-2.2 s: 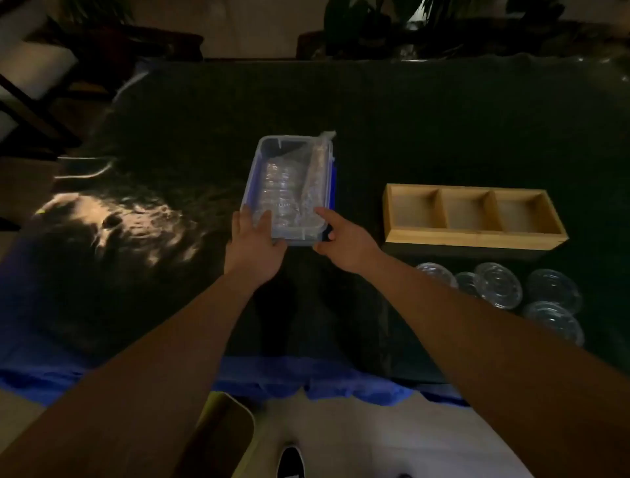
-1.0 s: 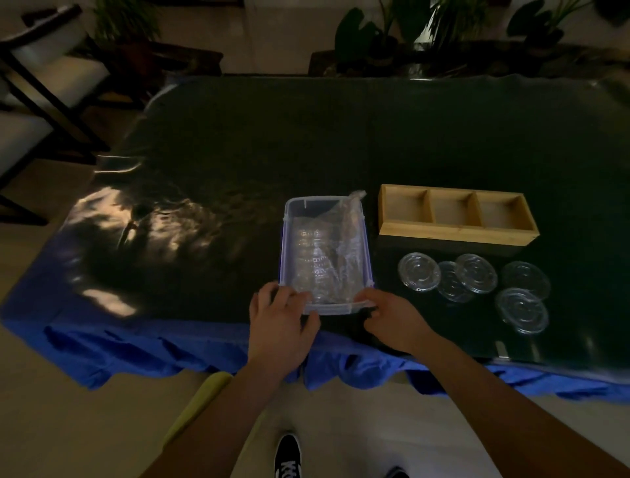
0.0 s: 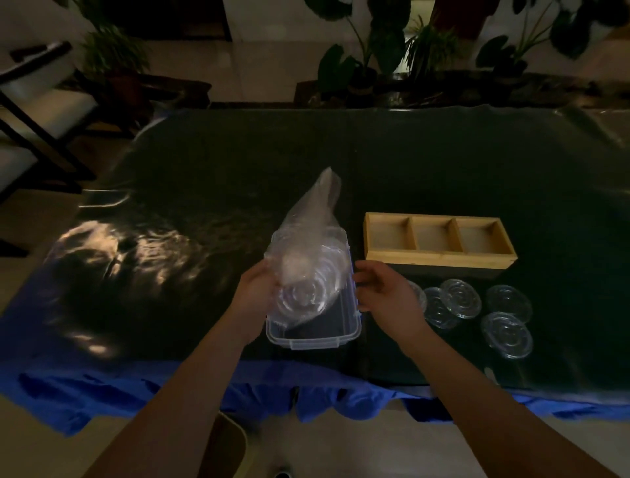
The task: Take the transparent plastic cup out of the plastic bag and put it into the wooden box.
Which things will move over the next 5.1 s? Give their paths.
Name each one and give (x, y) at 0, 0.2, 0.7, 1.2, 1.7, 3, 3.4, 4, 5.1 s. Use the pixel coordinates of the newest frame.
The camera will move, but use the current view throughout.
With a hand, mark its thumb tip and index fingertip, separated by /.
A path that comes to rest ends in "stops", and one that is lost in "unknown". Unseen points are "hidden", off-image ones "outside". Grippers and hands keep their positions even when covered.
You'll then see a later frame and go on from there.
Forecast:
transparent plastic bag: (309, 256) (299, 256) (266, 254) (237, 262) (321, 231) (399, 173) (422, 193) (435, 181) (381, 183)
left hand: (281, 275)/(290, 263) (280, 279)/(294, 267) (279, 271)/(278, 248) (256, 236)/(264, 240) (313, 198)/(317, 179) (321, 160)/(313, 143) (369, 178)/(385, 182) (370, 176)/(382, 184) (278, 213)/(292, 218)
right hand: (355, 288)/(354, 265) (324, 271)/(332, 231) (318, 264)/(319, 246) (317, 207)/(308, 218) (365, 177)/(368, 184) (439, 161)/(434, 161) (383, 177)/(373, 178) (415, 144)/(426, 124) (404, 124)/(393, 141)

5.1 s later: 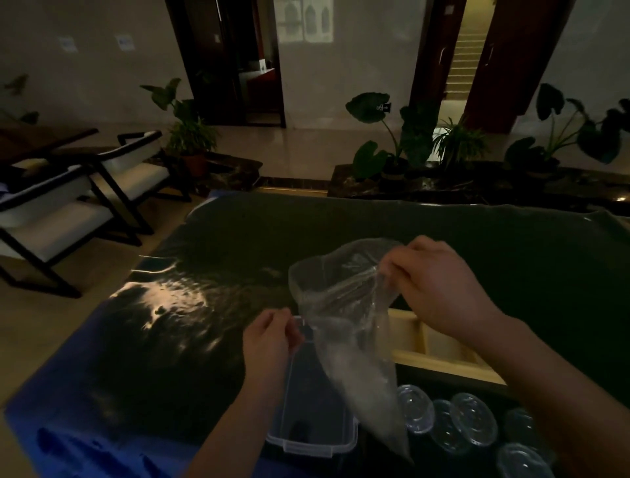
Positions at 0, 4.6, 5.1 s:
transparent plastic bag: (352, 330) (396, 371) (407, 365)
left hand: (285, 314)/(296, 322) (308, 325)/(322, 326) (318, 323)/(324, 323)

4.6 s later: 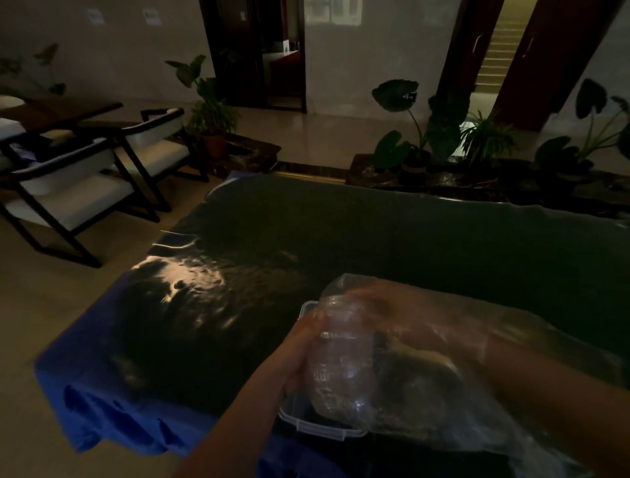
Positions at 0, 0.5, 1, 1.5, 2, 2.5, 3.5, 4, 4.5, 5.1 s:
transparent plastic bag: (418, 365) (429, 359) (419, 354) (383, 312) (341, 265) (353, 259) (356, 256) (357, 255) (361, 262) (358, 264)
stack of clear plastic cups: (343, 317) (342, 308) (369, 292) (400, 274) (509, 272) (440, 314) (413, 324) (414, 323) (417, 322) (420, 324)
left hand: (333, 310)/(343, 313) (342, 309)/(345, 311) (331, 301)/(335, 305) (308, 303)/(323, 312) (281, 295)/(310, 304) (295, 287)/(320, 292) (300, 285)/(322, 292) (301, 288)/(323, 296) (305, 290)/(324, 301) (298, 296)/(321, 303)

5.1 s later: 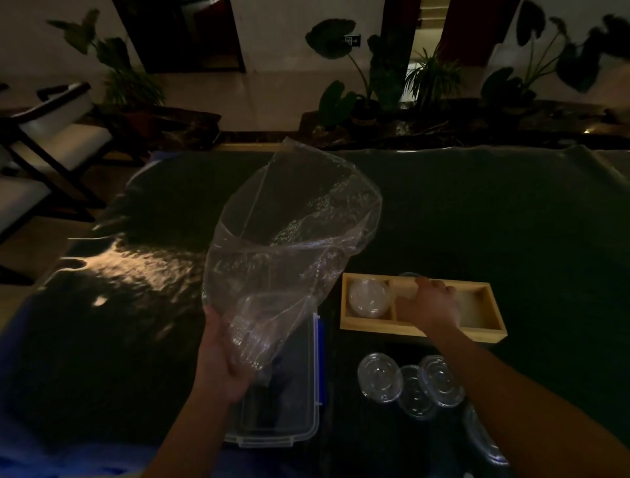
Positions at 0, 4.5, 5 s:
transparent plastic bag: (285, 248) (309, 262) (329, 269)
left hand: (214, 301)/(250, 301) (255, 307)/(268, 304) (256, 288)/(276, 291)
right hand: (397, 301)/(418, 282) (418, 302)/(424, 286) (463, 225)/(460, 211)

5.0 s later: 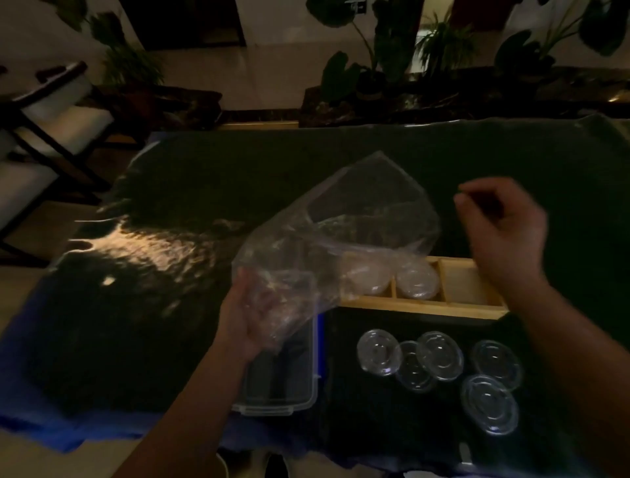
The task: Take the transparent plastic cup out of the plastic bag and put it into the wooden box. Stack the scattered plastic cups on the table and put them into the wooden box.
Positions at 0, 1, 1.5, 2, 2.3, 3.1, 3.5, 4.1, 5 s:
transparent plastic bag: (325, 246) (375, 291) (346, 266) (329, 250) (328, 254) (320, 255) (300, 260) (200, 297) (166, 304)
thin stack of clear plastic cups: hidden hidden (416, 232) (491, 269) (472, 277) (463, 284) stops
left hand: (251, 265)/(272, 268) (277, 274)/(295, 277) (272, 269)/(289, 275) (266, 264)/(277, 269) (281, 264)/(290, 266) (277, 263)/(283, 263) (245, 277)/(246, 272) (100, 338)/(110, 331) (156, 314)/(121, 287)
right hand: (458, 197)/(456, 182) (369, 240)/(374, 245) (433, 246)/(425, 244) (505, 276)/(500, 277) (485, 274)/(485, 282) (475, 281)/(487, 269) (403, 261)/(401, 229) (222, 285)/(217, 266) (246, 277)/(245, 268)

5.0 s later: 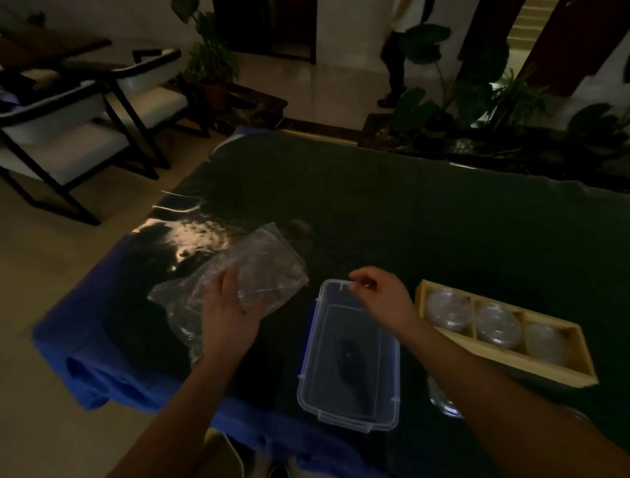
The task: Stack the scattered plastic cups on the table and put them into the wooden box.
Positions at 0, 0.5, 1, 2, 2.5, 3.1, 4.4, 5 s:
clear round plastic cup: (445, 397) (445, 397) (450, 388) (427, 389) (424, 389) (424, 386) (458, 399) (486, 412)
clear round plastic cup: (488, 416) (488, 416) (488, 416) (488, 416) (488, 416) (488, 419) (567, 423) (508, 419)
clear round plastic cup: (522, 412) (522, 412) (522, 412) (522, 412) (516, 415) (494, 417) (570, 424) (511, 420)
clear round plastic cup: (582, 435) (582, 435) (582, 435) (582, 435) (582, 435) (582, 435) (568, 424) (509, 419)
clear round plastic cup: hidden hidden hidden (580, 476) (513, 418) (492, 417) (567, 423) (509, 419)
left hand: (260, 298)/(233, 264) (373, 318)/(363, 285) (475, 406)/(455, 352) (457, 394)/(439, 368) (447, 389)/(439, 372) (448, 385)/(439, 369) (466, 363)/(477, 382) (515, 405)/(505, 383)
right hand: (351, 283)/(348, 275) (459, 330)/(455, 316) (554, 444)/(545, 438) (574, 474)/(583, 462) (512, 411)/(521, 391) (491, 410)/(494, 397) (580, 422)/(590, 401) (516, 413)/(523, 380)

